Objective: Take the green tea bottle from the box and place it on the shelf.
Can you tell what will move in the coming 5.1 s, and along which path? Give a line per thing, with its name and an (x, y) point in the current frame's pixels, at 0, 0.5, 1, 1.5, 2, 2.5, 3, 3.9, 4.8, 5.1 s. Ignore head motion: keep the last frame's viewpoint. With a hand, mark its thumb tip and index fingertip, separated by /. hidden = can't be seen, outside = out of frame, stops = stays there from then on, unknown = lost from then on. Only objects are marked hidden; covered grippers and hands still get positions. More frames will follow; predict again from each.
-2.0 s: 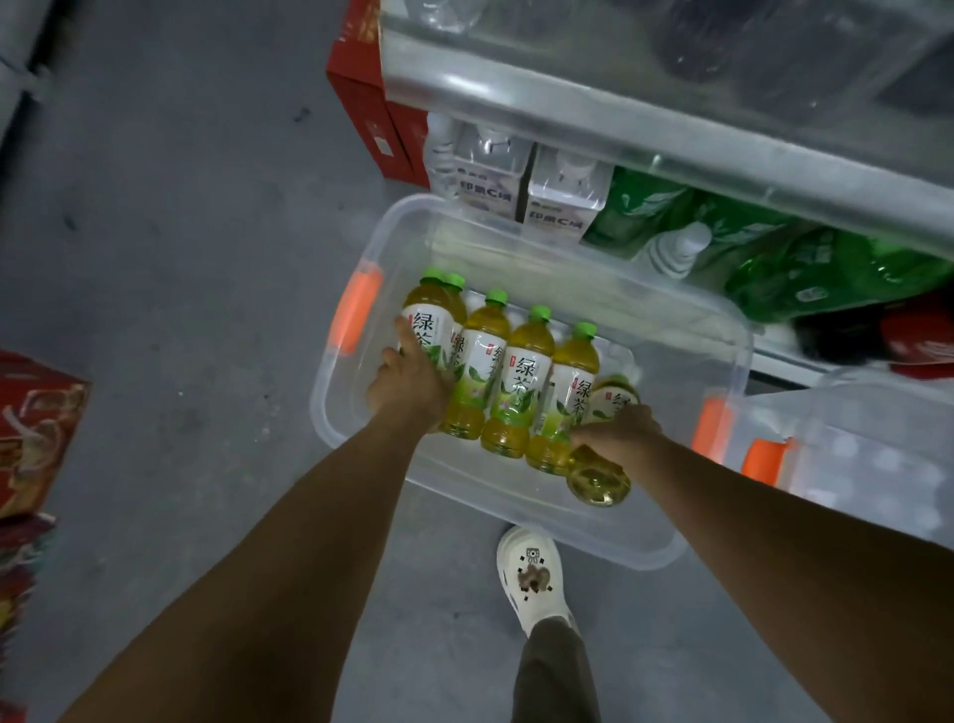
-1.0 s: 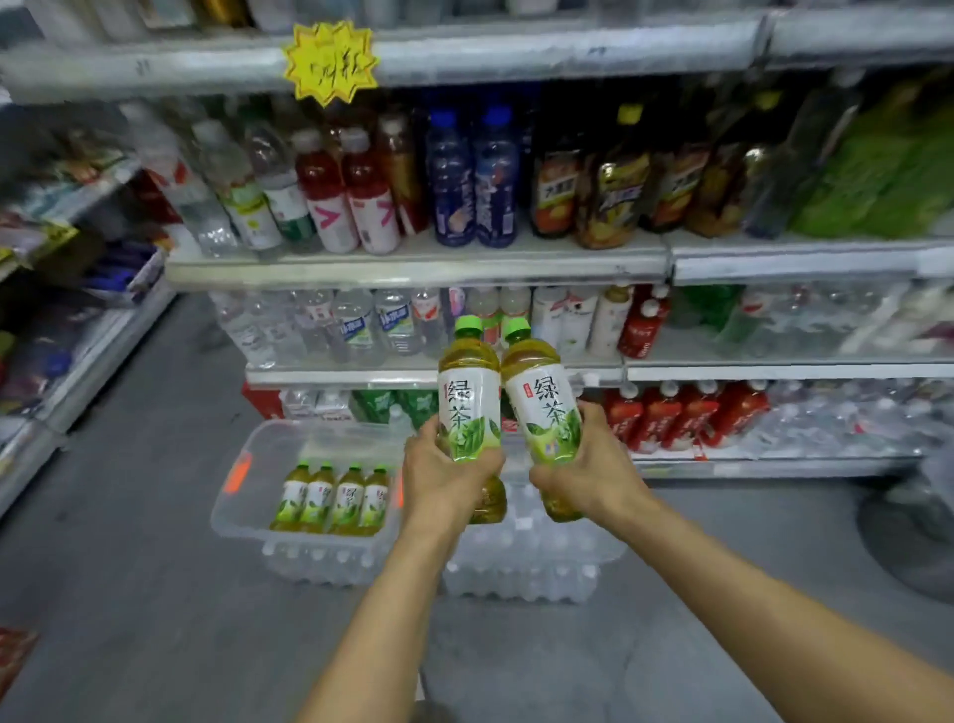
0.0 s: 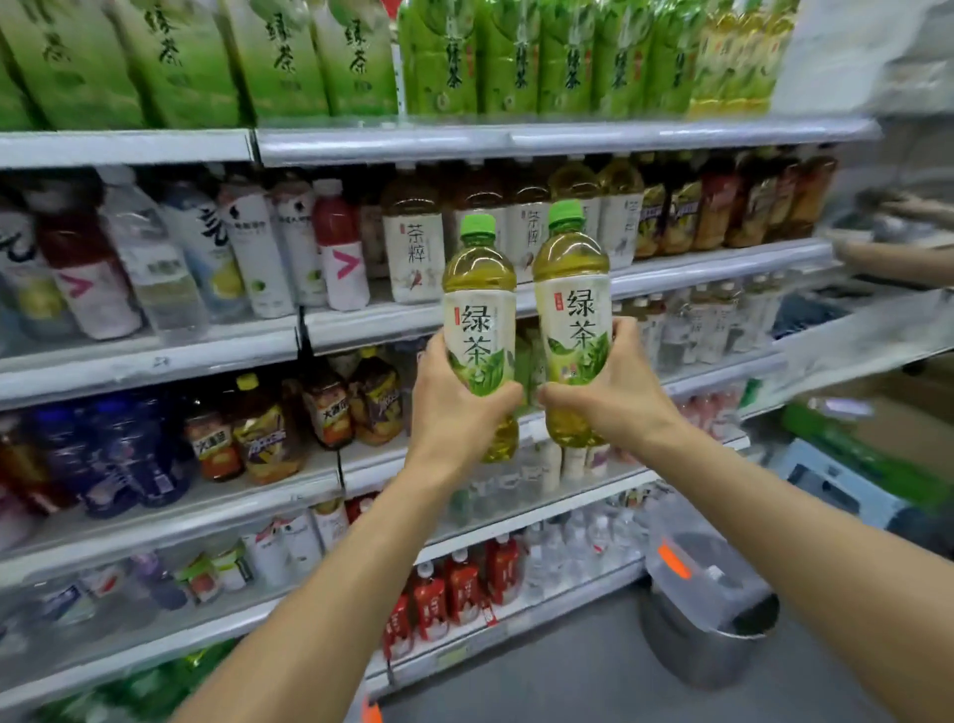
small green tea bottle with green cap: (574, 323) (648, 229) (751, 152) (774, 53) (729, 36) (708, 52) (714, 50) (724, 46) (732, 48) (732, 48)
small green tea bottle with green cap: (481, 334) (572, 245) (677, 171) (712, 120) (696, 99) (694, 97) (746, 75) (746, 56) stops
left hand: (523, 389)/(475, 337) (609, 282)/(570, 237) (716, 189)/(695, 164) (751, 140)/(727, 117) (732, 115)/(708, 92) (731, 114)/(707, 91) (792, 101)/(763, 61) (727, 98)/(711, 44) (730, 105)/(713, 55) (781, 117)/(755, 80)
right hand: (536, 393)/(589, 331) (618, 283)/(651, 235) (735, 194)/(749, 160) (754, 94)/(768, 60) (709, 70)/(724, 50) (693, 87)/(703, 62) (783, 34)/(765, 26) (771, 29)/(764, 21) (756, 97)/(762, 71) (792, 110)/(795, 77)

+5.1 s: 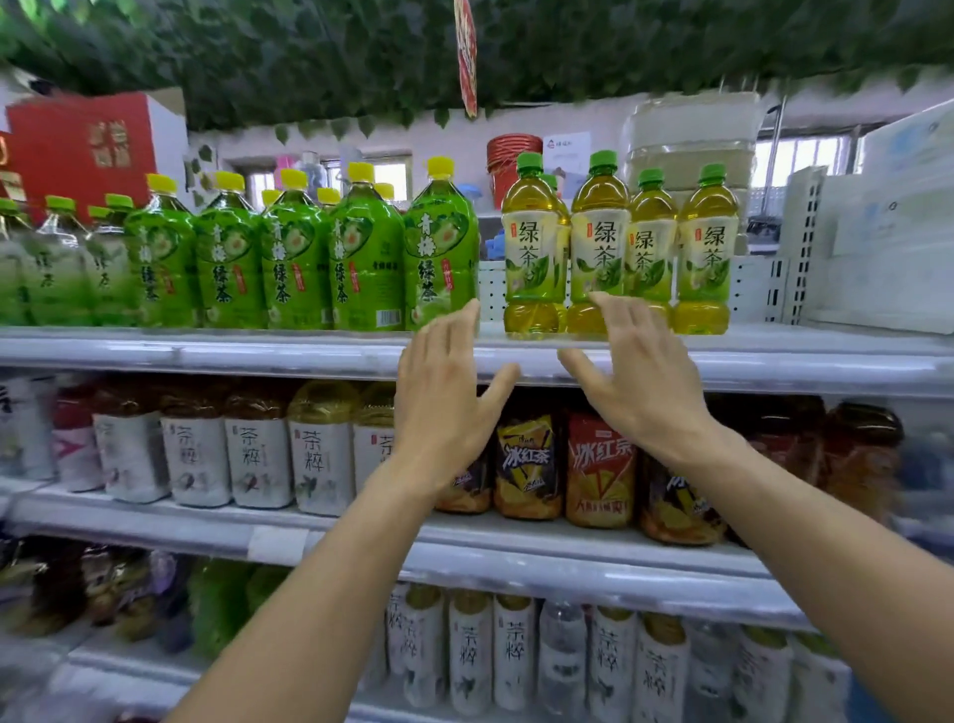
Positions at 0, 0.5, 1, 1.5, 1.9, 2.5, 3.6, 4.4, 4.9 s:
left hand: (514, 357)/(471, 299) (93, 637)/(67, 535) outside outside outside outside outside outside outside
right hand: (562, 346)/(592, 291) (210, 612)/(251, 513) outside outside outside outside outside outside outside

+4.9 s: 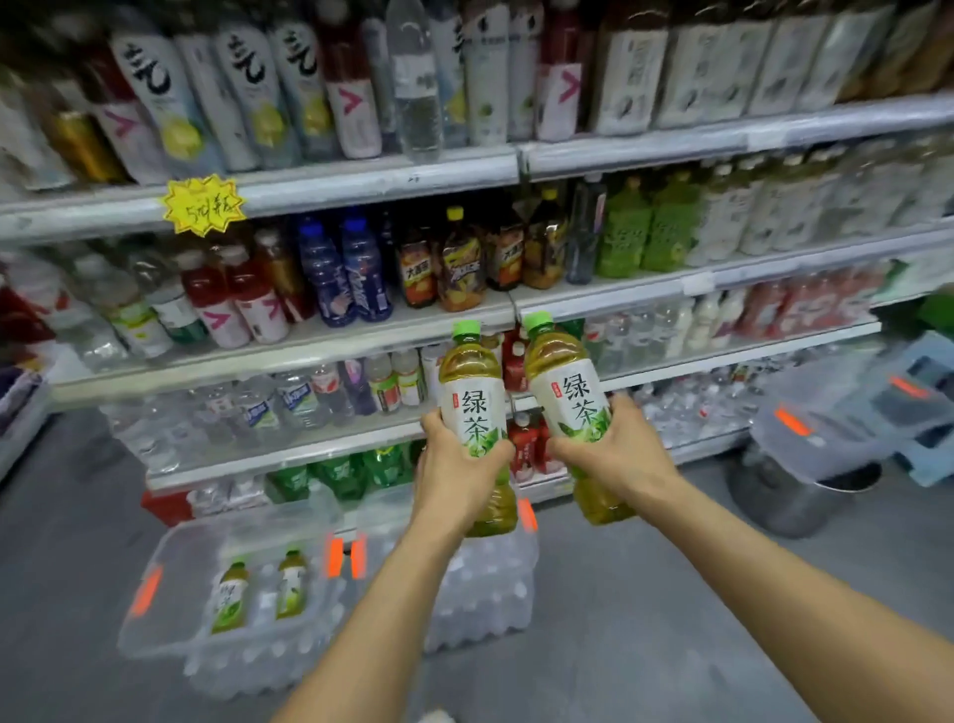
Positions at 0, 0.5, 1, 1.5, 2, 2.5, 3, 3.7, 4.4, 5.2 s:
small green tea bottle with green cap: (574, 417) (836, 291) outside outside outside outside outside outside outside outside
small green tea bottle with green cap: (475, 426) (704, 280) (896, 102) outside outside outside outside outside outside outside
left hand: (507, 437)/(456, 414) (726, 298)/(669, 271) (905, 126)/(852, 99) outside outside outside outside outside outside outside
right hand: (546, 447)/(586, 421) (801, 311)/(848, 292) (951, 136)/outside outside outside outside outside outside outside outside

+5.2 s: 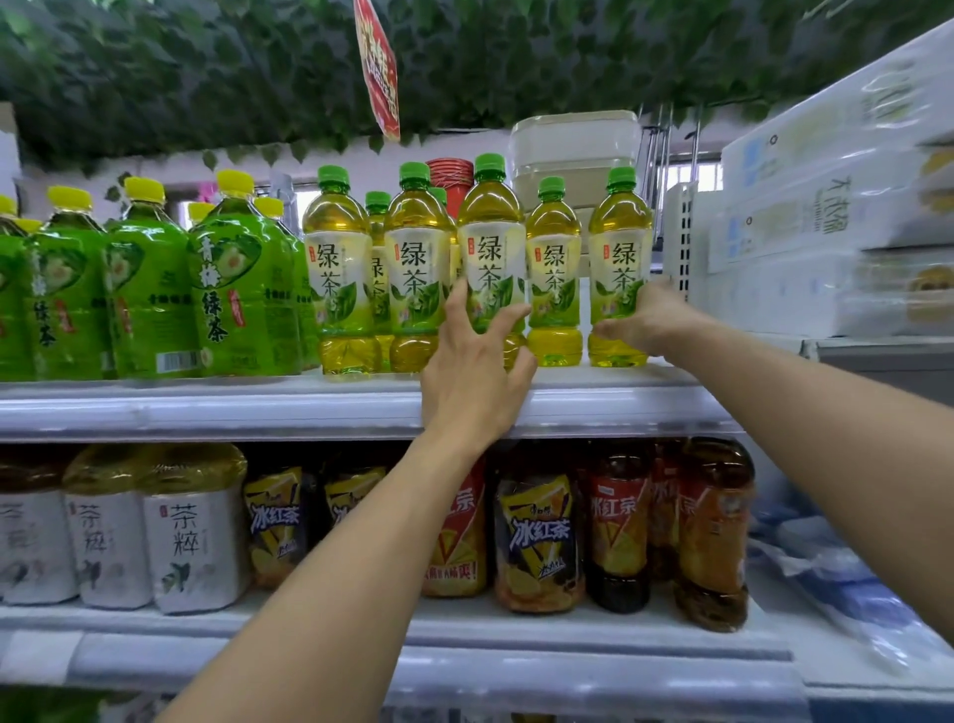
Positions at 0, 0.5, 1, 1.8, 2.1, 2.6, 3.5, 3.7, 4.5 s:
left hand: (527, 341)/(523, 296) (527, 348)/(517, 297) (84, 694)/(63, 540) unknown
right hand: (592, 327)/(630, 303) (585, 334)/(619, 317) (229, 632)/(281, 529) outside outside outside outside outside outside

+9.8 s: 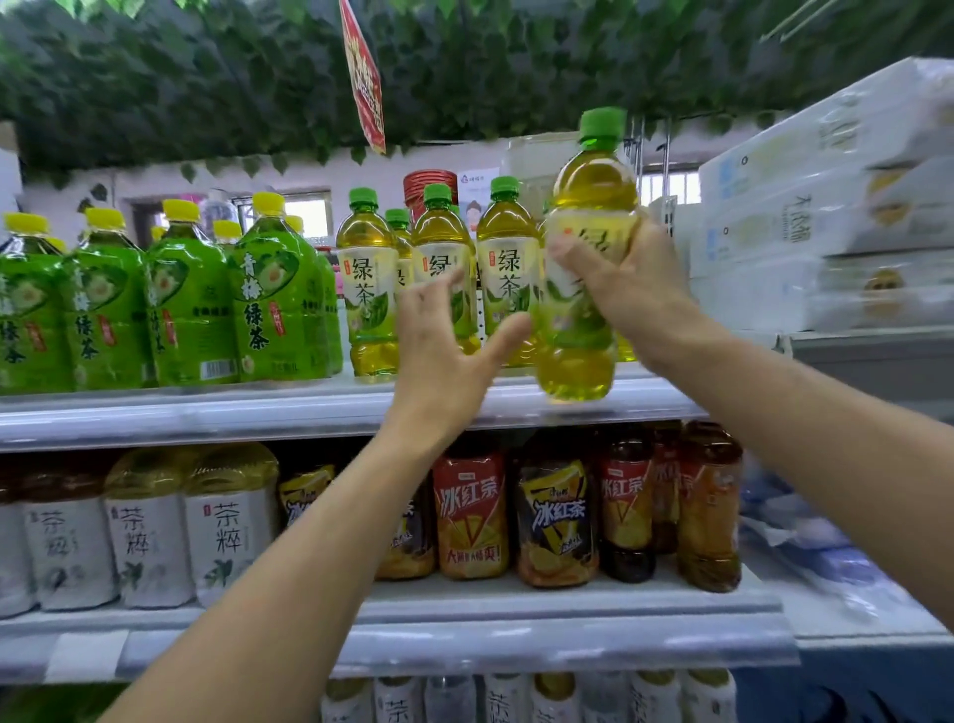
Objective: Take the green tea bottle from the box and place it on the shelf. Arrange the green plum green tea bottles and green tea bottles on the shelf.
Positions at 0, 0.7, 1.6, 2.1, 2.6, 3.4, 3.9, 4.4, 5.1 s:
small green tea bottle with green cap: (368, 285) (369, 286) (383, 282) (393, 282) (392, 284) (392, 285) (392, 283) (395, 276) (395, 276)
small green tea bottle with green cap: (587, 256) (654, 268) (641, 269) (629, 270) stops
left hand: (536, 316)/(463, 264) (406, 325)/(374, 303) (455, 339)/(356, 286) (458, 334)/(366, 284) (436, 317)/(424, 311) (434, 322)/(428, 314) (459, 312)/(346, 246) (562, 353)/(588, 282) (529, 319)/(505, 195)
right hand: (548, 234)/(587, 217) (621, 249)/(655, 236) (593, 330)/(671, 288) (593, 330)/(644, 297) (601, 317)/(595, 304) (604, 322)/(596, 305) (579, 327)/(630, 286) (610, 323)/(630, 296) (582, 318)/(639, 211)

